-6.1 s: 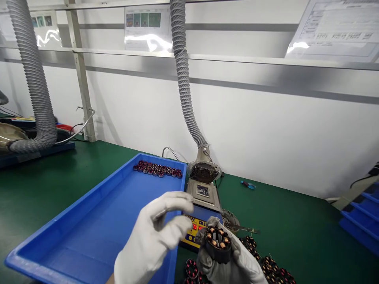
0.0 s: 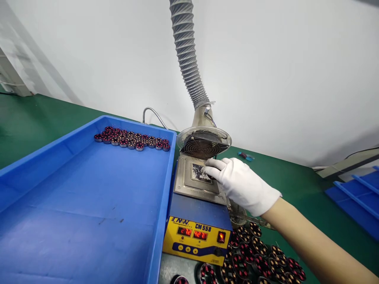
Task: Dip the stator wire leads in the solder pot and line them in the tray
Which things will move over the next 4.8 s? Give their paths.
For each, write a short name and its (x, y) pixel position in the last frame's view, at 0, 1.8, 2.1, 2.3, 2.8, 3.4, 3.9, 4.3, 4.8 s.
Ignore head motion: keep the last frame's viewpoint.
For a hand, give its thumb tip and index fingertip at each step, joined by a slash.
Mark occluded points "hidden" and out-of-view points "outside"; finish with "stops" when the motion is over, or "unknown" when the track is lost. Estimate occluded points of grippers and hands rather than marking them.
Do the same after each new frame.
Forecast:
right hand: (223, 170)/(205, 169) (139, 147)/(144, 145) (121, 151)/(126, 146) (123, 237)/(113, 220) outside unknown

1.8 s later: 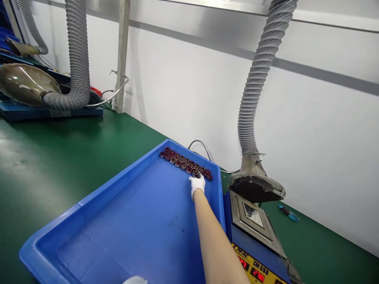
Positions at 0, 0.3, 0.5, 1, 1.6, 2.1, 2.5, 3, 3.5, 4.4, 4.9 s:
right hand: (191, 171)/(193, 170) (192, 174)/(192, 171) (227, 243)/(221, 228) outside unknown

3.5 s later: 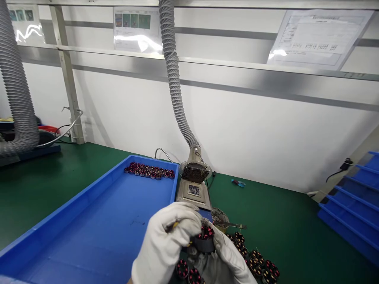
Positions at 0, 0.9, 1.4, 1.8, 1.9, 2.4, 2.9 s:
stator with red windings: (204, 238) (202, 237) (212, 237) (211, 239) (212, 241) (213, 242) (200, 247)
left hand: (192, 218)/(197, 226) (202, 236)/(210, 221) (194, 241)/(204, 222) (190, 239)/(201, 227) (193, 243)/(206, 239) (202, 231)/(212, 245) (205, 224)/(210, 221)
right hand: (210, 231)/(203, 224) (208, 231)/(200, 221) (218, 233)/(207, 219) (222, 239)/(208, 222) (220, 233)/(209, 220) (218, 235)/(207, 219) (199, 246)/(208, 244)

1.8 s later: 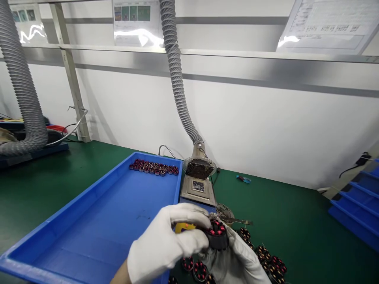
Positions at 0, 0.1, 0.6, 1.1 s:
stator with red windings: (217, 235) (218, 237) (219, 238) (206, 242)
left hand: (195, 234)/(207, 223) (199, 238)/(212, 235) (207, 226)/(218, 241) (211, 220)/(215, 217)
right hand: (228, 235)/(213, 218) (225, 229)/(214, 215) (224, 231)/(212, 215) (204, 241)/(213, 240)

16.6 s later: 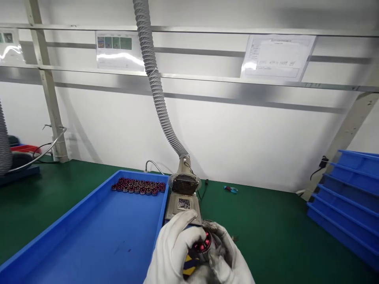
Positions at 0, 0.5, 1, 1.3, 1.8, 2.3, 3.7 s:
stator with red windings: (201, 242) (196, 241) (202, 270) (201, 267) (195, 254) (191, 255) (194, 255)
left hand: (201, 255)/(199, 233) (179, 248)/(192, 233) (211, 279)/(207, 260) (204, 272)/(204, 255) (200, 258)/(201, 240) (175, 242)/(181, 236) (167, 255)/(177, 240)

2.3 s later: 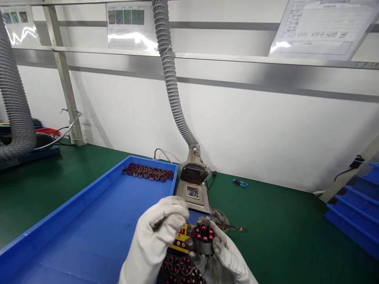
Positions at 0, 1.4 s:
left hand: (190, 225)/(196, 221) (180, 237)/(191, 223)
right hand: (210, 234)/(204, 220) (217, 241)/(201, 225)

